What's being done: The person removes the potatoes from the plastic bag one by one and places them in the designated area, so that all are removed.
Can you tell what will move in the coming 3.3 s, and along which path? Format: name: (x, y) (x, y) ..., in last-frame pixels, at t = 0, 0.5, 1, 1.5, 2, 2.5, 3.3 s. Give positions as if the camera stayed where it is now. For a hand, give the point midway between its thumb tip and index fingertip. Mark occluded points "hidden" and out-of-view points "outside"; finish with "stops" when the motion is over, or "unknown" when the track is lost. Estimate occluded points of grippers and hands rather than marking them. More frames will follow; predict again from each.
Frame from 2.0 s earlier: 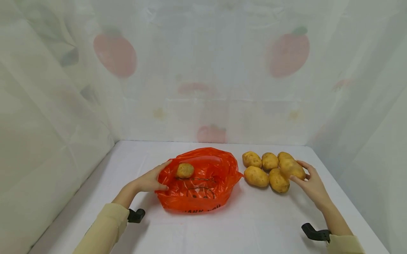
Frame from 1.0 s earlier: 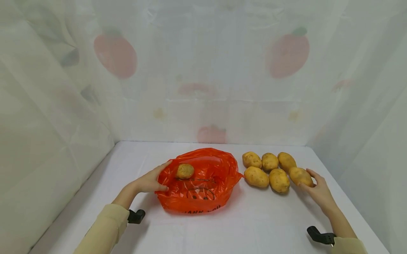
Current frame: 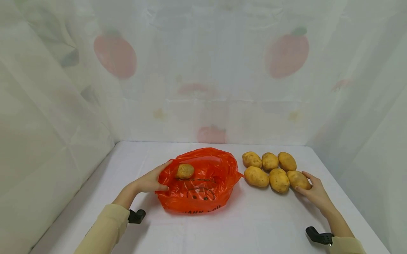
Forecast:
right hand: (296, 180) (296, 179) (299, 174) (295, 165) (278, 155) (255, 147) (220, 144)

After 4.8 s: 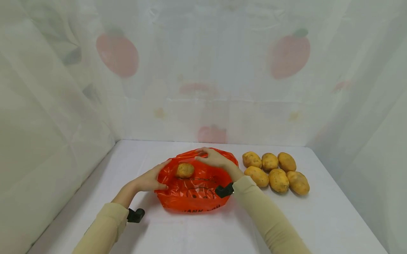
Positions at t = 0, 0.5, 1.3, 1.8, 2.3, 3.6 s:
right hand: (191, 156) (189, 162) (183, 166) (180, 168) (180, 168) (183, 165)

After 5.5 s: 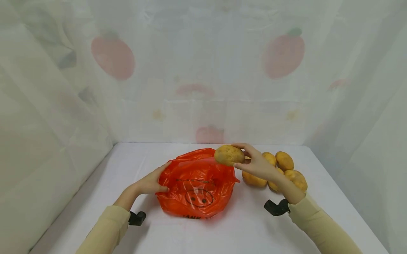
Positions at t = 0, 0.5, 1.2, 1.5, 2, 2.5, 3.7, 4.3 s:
yellow potato: (229, 155) (247, 160) (254, 175) (255, 181) (259, 191) (259, 196) stops
right hand: (229, 155) (247, 161) (254, 176) (255, 182) (258, 192) (258, 196) (259, 196) (261, 194)

